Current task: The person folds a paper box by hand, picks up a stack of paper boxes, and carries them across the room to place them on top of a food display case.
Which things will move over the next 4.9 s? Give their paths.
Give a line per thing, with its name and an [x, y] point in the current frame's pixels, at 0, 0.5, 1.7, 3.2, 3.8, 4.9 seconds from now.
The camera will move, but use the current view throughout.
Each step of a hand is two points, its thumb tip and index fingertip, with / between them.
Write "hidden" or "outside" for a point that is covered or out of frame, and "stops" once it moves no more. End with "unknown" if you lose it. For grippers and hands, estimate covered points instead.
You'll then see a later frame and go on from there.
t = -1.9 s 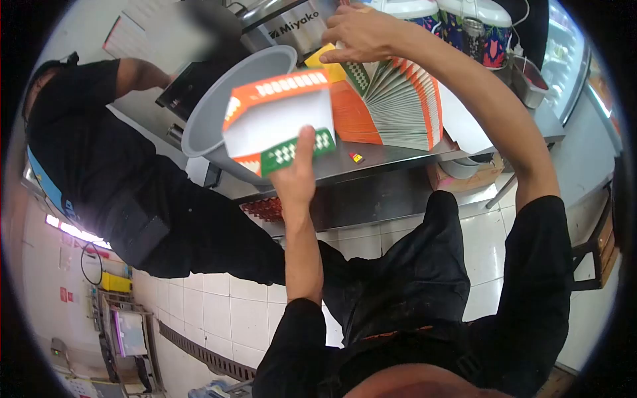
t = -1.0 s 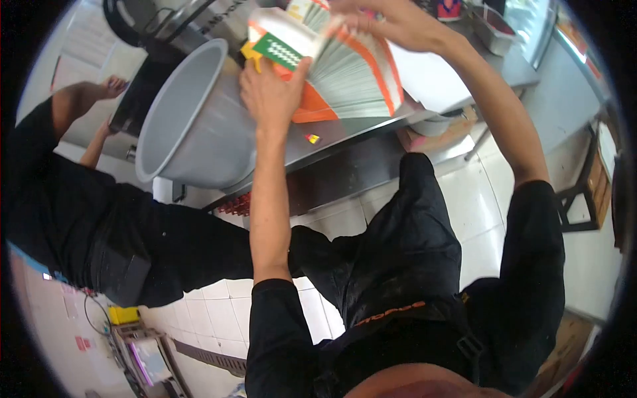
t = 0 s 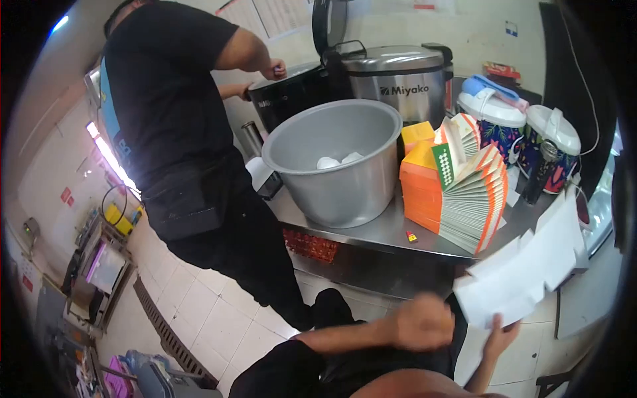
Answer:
orange, green and white paper box: [520, 267] [334, 286] [371, 313] [365, 301] [399, 293] [380, 314]
left hand: [446, 333]/[450, 325] [369, 352]/[375, 330] [392, 318]/[395, 316] [386, 310]/[389, 309] [399, 327]/[403, 316] [394, 310]/[391, 308]
right hand: [499, 315]/[518, 305] [360, 330]/[364, 321] [398, 314]/[398, 311] [391, 312]/[391, 301] [395, 312]/[405, 299] [398, 304]/[401, 305]

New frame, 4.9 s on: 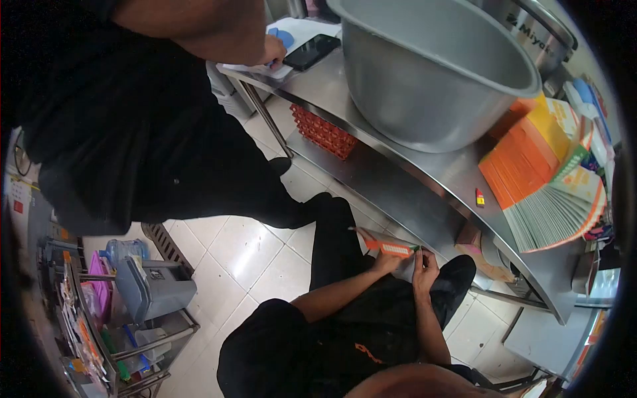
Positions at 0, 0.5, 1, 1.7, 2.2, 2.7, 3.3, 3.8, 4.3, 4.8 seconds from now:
orange, green and white paper box: [390, 249] [389, 252] [390, 245] [416, 257] [410, 267] [416, 265] [412, 273] [409, 274] [413, 270] [409, 303]
left hand: [409, 252]/[405, 247] [406, 252]/[404, 249] [408, 252]/[408, 248] [396, 232]/[400, 233] [402, 270]/[402, 269] [425, 275]/[426, 270] [429, 273]/[433, 265] [427, 277]/[429, 266] [425, 275]/[425, 273] [423, 270]/[426, 261]
right hand: [419, 252]/[421, 254] [414, 250]/[413, 248] [410, 253]/[408, 249] [431, 253]/[433, 248] [422, 275]/[419, 271] [444, 274]/[448, 269] [440, 277]/[444, 272] [434, 279]/[436, 273] [429, 279]/[431, 274] [435, 279]/[442, 269]

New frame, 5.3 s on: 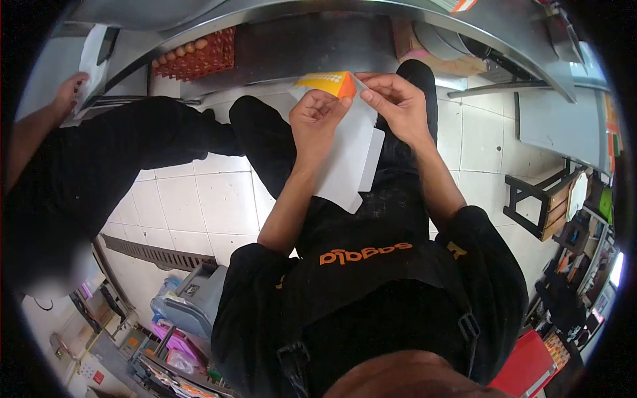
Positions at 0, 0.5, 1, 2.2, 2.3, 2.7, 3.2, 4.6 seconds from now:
orange, green and white paper box: [343, 134] [352, 146] [353, 146] [323, 143] [322, 142] [308, 77] [328, 88] [316, 134]
left hand: [347, 101]/[338, 101] [355, 112]/[346, 99] [356, 111]/[347, 101] [345, 104]/[334, 84] [342, 104]/[328, 80] [302, 98]/[311, 96] [322, 127]/[328, 128] [330, 104]/[329, 96]
right hand: [365, 92]/[362, 85] [365, 97]/[359, 93] [364, 100]/[354, 92] [348, 102]/[347, 95] [345, 105]/[339, 96] [380, 65]/[372, 61] [359, 77]/[357, 70] [351, 91]/[345, 88]

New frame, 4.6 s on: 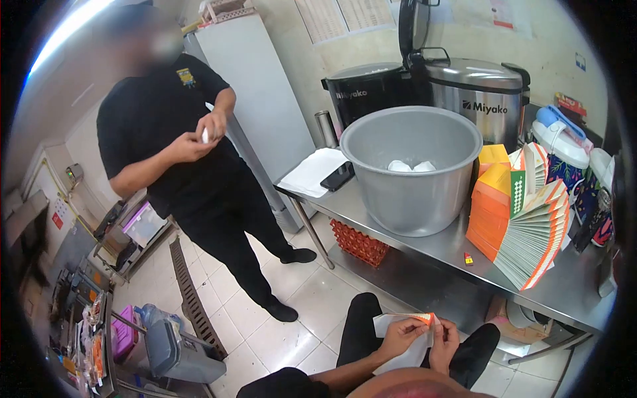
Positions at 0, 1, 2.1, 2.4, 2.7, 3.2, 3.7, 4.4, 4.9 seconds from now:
orange, green and white paper box: [406, 340] [404, 344] [420, 348] [415, 350] [405, 333] [390, 333] [394, 323] [390, 299] [362, 268]
left hand: [424, 329]/[426, 325] [421, 332]/[424, 326] [436, 330]/[435, 327] [431, 331]/[430, 328] [420, 328]/[421, 322] [420, 330]/[422, 321] [420, 330]/[423, 321] [390, 290]/[391, 290] [355, 262]/[356, 263]
right hand: [438, 326]/[437, 324] [436, 326]/[439, 318] [446, 335]/[450, 326] [439, 335]/[438, 331] [430, 329]/[428, 325] [428, 332]/[424, 329] [427, 327]/[426, 324] [534, 323]/[538, 313] unknown

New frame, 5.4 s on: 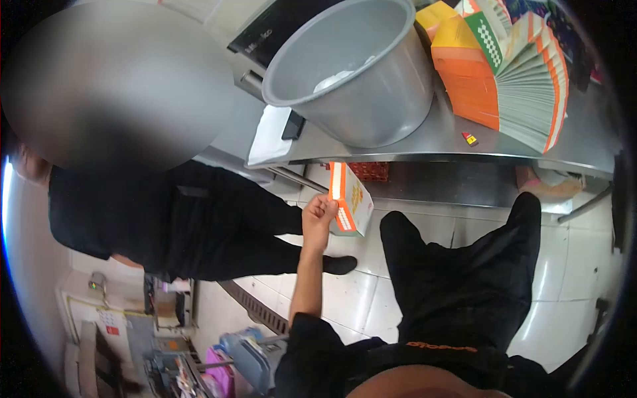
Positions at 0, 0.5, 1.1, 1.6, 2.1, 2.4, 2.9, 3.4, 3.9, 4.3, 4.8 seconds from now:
orange, green and white paper box: [361, 207] [363, 210] [231, 237] [166, 231] [401, 263] [483, 236] [461, 233] [456, 237] [461, 238] [455, 242] [432, 240]

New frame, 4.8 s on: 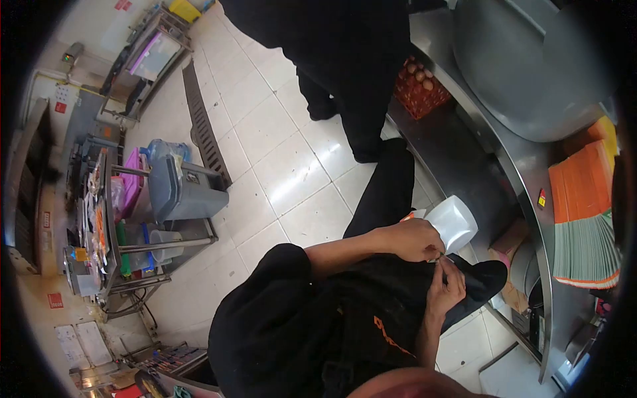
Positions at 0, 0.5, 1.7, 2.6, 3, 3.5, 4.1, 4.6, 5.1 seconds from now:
orange, green and white paper box: [444, 227] [452, 236] [470, 255] [453, 263] [464, 258] [455, 246] [429, 222] [471, 234] [460, 222]
left hand: [434, 254]/[433, 254] [440, 264]/[441, 265] [444, 265]/[449, 267] [432, 269]/[437, 269] [443, 269]/[450, 264] [439, 269]/[447, 261] [440, 265]/[444, 255] [453, 254]/[457, 252] [455, 244]/[460, 244]
right hand: [440, 263]/[443, 261] [447, 270]/[448, 270] [452, 278]/[455, 279] [439, 279]/[441, 279] [457, 276]/[463, 275] [454, 269]/[457, 264] [452, 273]/[456, 270] [456, 266]/[462, 262] [462, 259]/[476, 248]

